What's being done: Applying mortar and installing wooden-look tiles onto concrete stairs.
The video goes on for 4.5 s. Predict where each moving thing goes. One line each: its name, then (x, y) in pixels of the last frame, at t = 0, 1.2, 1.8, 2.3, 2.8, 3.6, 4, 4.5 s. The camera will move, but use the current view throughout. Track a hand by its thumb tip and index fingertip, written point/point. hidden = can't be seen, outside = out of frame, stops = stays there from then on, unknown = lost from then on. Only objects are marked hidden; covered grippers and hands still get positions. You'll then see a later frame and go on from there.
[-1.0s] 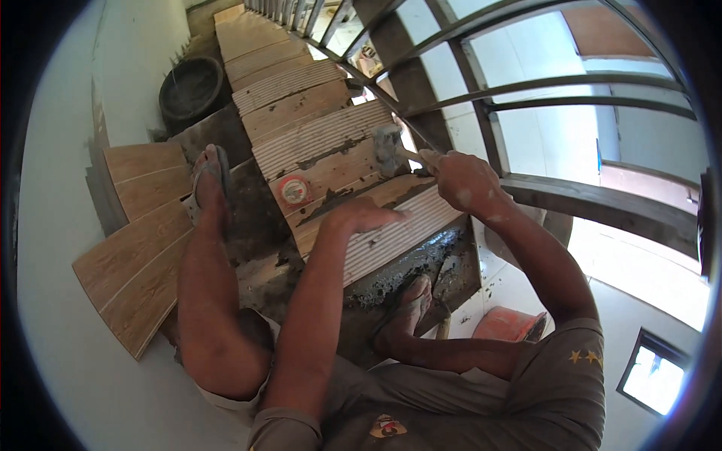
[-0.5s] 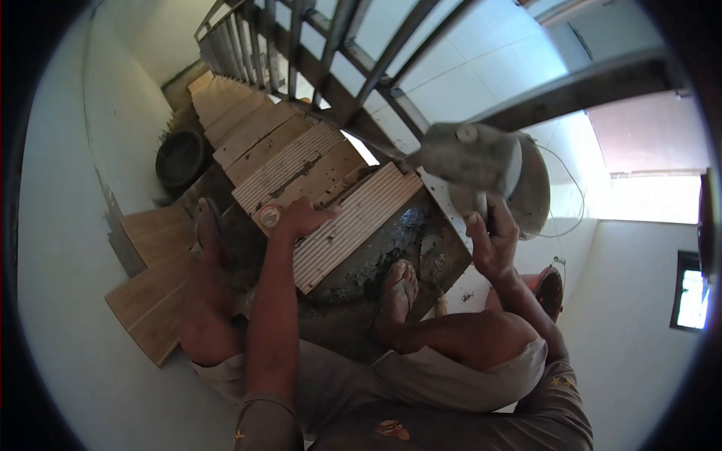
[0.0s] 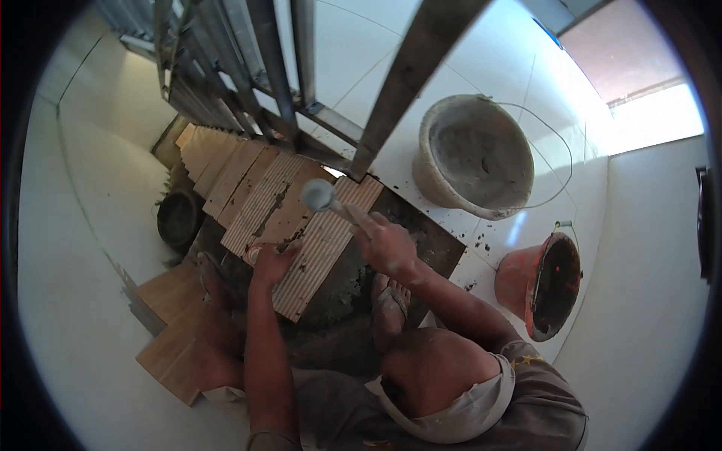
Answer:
rubber mallet: (327, 201) (380, 220) (480, 281) (481, 291) stops
steel trowel with wooden handle: (427, 269) (427, 269) (427, 269) (427, 269) (427, 269) (435, 257) (290, 176) (299, 171)
left hand: (301, 246)/(288, 247) (294, 239)/(280, 243) (266, 244)/(262, 247) (215, 291)/(196, 267) (231, 280)/(214, 259) (229, 283)/(209, 259) (240, 285)/(224, 260) (266, 279)/(250, 252)
right hand: (358, 233)/(354, 207) (402, 253)/(402, 231) (476, 307)/(482, 313) (447, 303)/(453, 310) (452, 276)/(461, 278) (466, 301)/(475, 292) (368, 192)/(357, 172) (325, 169)/(327, 162)

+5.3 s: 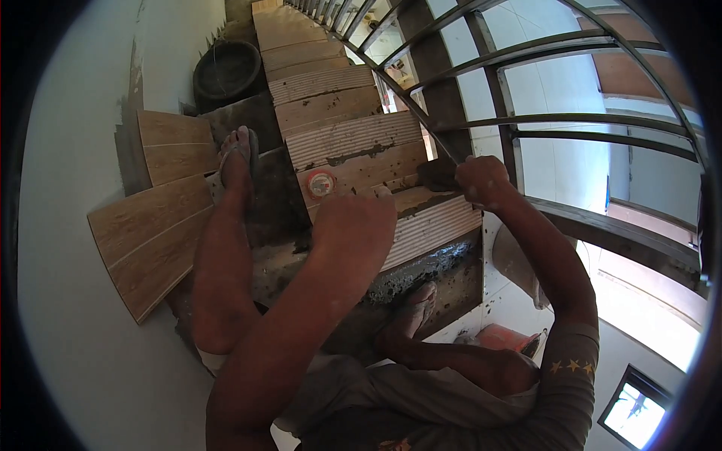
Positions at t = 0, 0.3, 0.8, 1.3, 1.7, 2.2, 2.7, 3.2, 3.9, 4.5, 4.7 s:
steel trowel with wooden handle: (440, 175) (436, 177) (426, 190) (356, 216) (358, 288) (385, 320) (474, 276) (460, 301) stops
grooved wood-look tile strip: (420, 232) (420, 232) (420, 232) (420, 232) (420, 232) (420, 232) (420, 232) (420, 232) (407, 232) stops
left hand: (369, 227)/(374, 198) (357, 210)/(362, 186) (349, 188)/(348, 172) (311, 177)/(310, 173) (278, 188)/(270, 154) (316, 206)/(316, 171) (325, 246)/(325, 222) (317, 247)/(321, 231) (322, 250)/(315, 234) (320, 251)/(312, 237) (318, 252)/(310, 237)
right hand: (469, 184)/(469, 182) (479, 188)/(476, 187) (474, 194)/(468, 193) (415, 218)/(409, 203) (450, 296)/(431, 271) (434, 326)/(433, 310) (452, 315)/(459, 312) (457, 306)/(461, 302) (469, 219)/(470, 218) stops

